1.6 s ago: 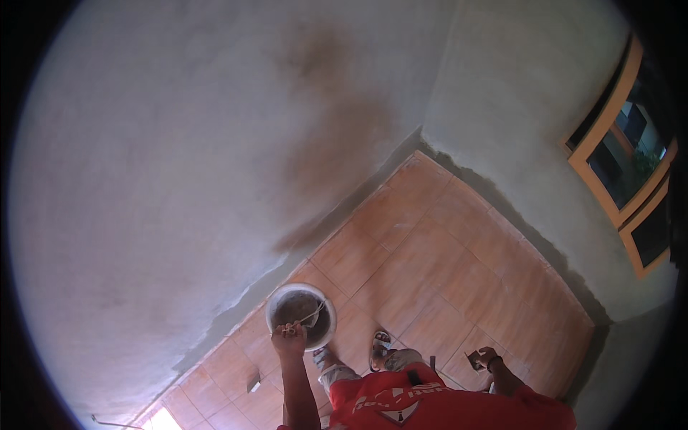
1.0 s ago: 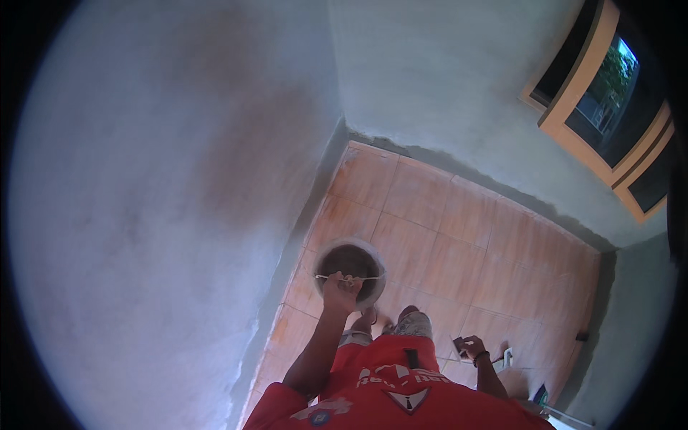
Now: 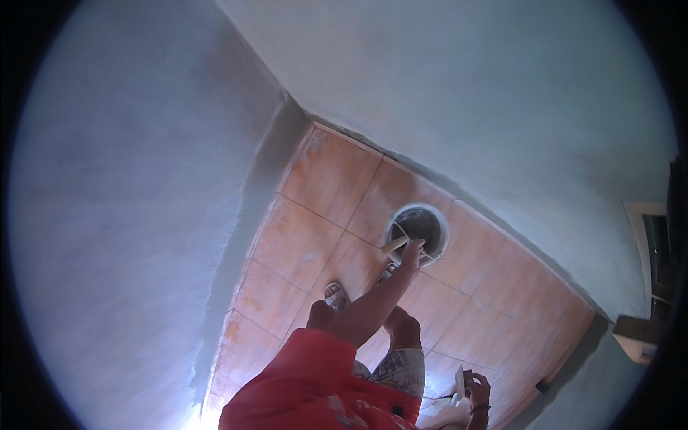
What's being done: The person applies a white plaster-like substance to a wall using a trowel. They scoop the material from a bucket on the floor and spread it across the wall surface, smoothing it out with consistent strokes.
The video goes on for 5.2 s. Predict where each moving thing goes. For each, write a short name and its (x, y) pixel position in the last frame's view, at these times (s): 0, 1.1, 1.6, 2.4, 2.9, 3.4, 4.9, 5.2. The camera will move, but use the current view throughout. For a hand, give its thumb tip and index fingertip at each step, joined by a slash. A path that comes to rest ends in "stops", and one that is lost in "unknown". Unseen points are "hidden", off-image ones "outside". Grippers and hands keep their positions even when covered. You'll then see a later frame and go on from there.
wooden plastering float: (462, 383) (346, 200) (316, 151) (295, 111) (295, 109) (303, 129) (257, 165) (262, 140)
left hand: (425, 239)/(424, 240) (143, 194)/(122, 188) (131, 197)/(107, 195) (138, 202)/(119, 195) (140, 202)/(121, 197) (145, 200)/(125, 194) (140, 201)/(118, 195) (138, 203)/(117, 196)
right hand: (469, 383)/(473, 376) (353, 196)/(350, 191) (320, 156)/(325, 142) (300, 117)/(303, 106) (303, 117)/(305, 106) (306, 133)/(313, 121) (264, 167)/(274, 154) (266, 150)/(278, 139)

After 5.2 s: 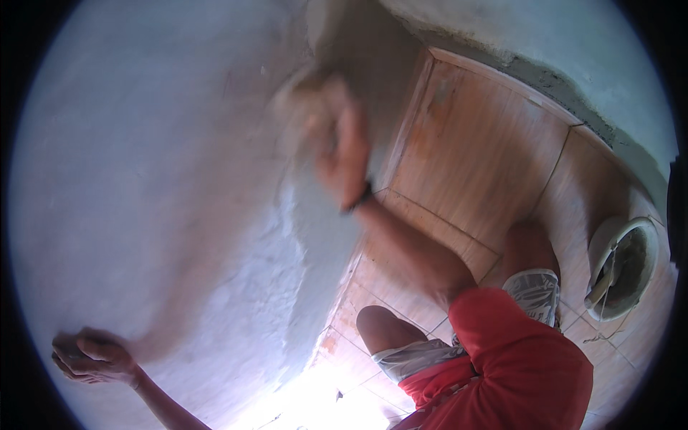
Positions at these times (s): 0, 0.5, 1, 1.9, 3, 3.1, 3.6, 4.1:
wooden plastering float: (303, 101) (341, 126) (249, 125) (342, 27) (338, 2) (363, 18) (328, 84) (359, 145)
right hand: (319, 122)/(345, 89) (332, 135)/(361, 103) (284, 141)/(293, 99) (328, 60)/(361, 33) (335, 25)/outside (359, 31)/(384, 2) (309, 129)/(330, 93) (344, 158)/(363, 135)

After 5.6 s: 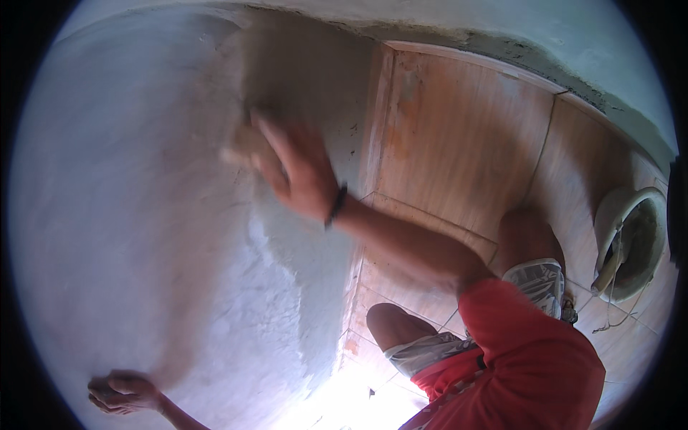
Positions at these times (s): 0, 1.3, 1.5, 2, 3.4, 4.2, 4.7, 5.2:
wooden plastering float: (246, 145) (296, 75) (316, 192) (289, 230) (297, 231) (280, 231) (309, 167) (290, 90)
right hand: (270, 151)/(282, 112) (292, 115)/(302, 87) (308, 201)/(320, 174) (292, 223)/(302, 191) (298, 235)/(307, 204) (285, 228)/(288, 207) (301, 180)/(321, 171) (280, 107)/(299, 93)

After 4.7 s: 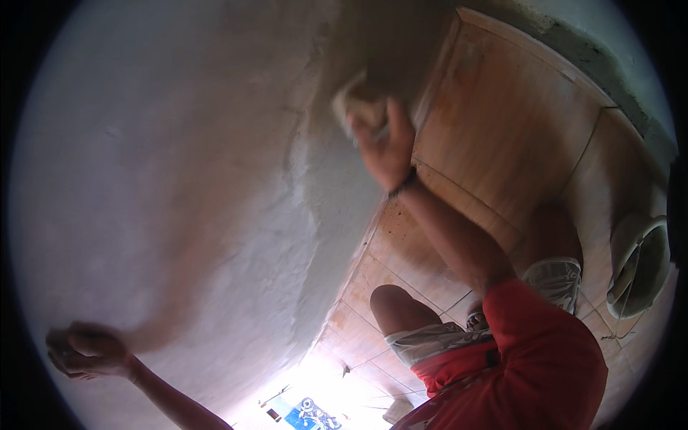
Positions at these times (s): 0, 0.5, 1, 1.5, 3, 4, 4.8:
wooden plastering float: (360, 105) (365, 16) outside outside (409, 37) (378, 56) (378, 99)
right hand: (349, 118)/(372, 113) (353, 27)/(371, 24) (342, 1)/outside outside (397, 44)/(407, 28) (358, 64)/(377, 53) (360, 112)/(378, 100)

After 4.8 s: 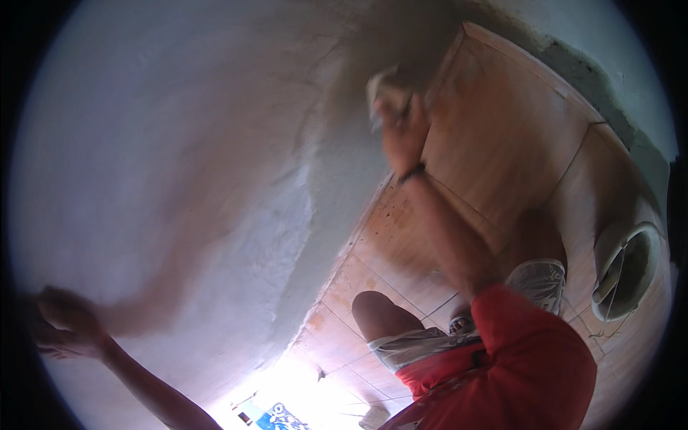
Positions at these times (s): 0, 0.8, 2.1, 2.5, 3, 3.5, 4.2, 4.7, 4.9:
wooden plastering float: (389, 95) (326, 169) (320, 175) (422, 23) outside (293, 28) outside (295, 87) (421, 14)
right hand: (371, 105)/(389, 96) (333, 163)/(346, 152) (325, 172)/(338, 154) (409, 21)/(424, 25) outside (319, 61)/(338, 16) (402, 12)/outside (315, 104)/(326, 71) (408, 25)/(422, 20)

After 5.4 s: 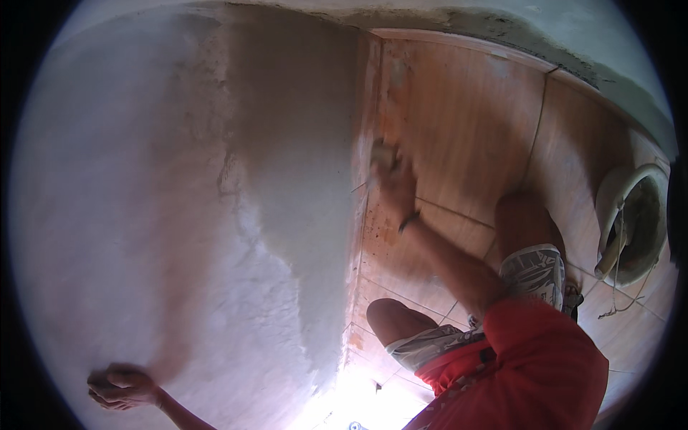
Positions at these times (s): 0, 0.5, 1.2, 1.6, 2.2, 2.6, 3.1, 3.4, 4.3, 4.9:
wooden plastering float: (384, 157) (378, 50) (358, 70) (348, 206) (342, 97) (360, 115) (332, 204) (354, 72) (362, 61) (387, 153)
right hand: (376, 163)/(389, 150) (377, 53)/(387, 39) (361, 72)/(377, 55) (352, 205)/(364, 191) (341, 105)/(361, 86) (359, 119)/(379, 104) (334, 202)/(346, 181) (355, 80)/(374, 63) (365, 66)/(378, 54) (388, 148)/(396, 143)

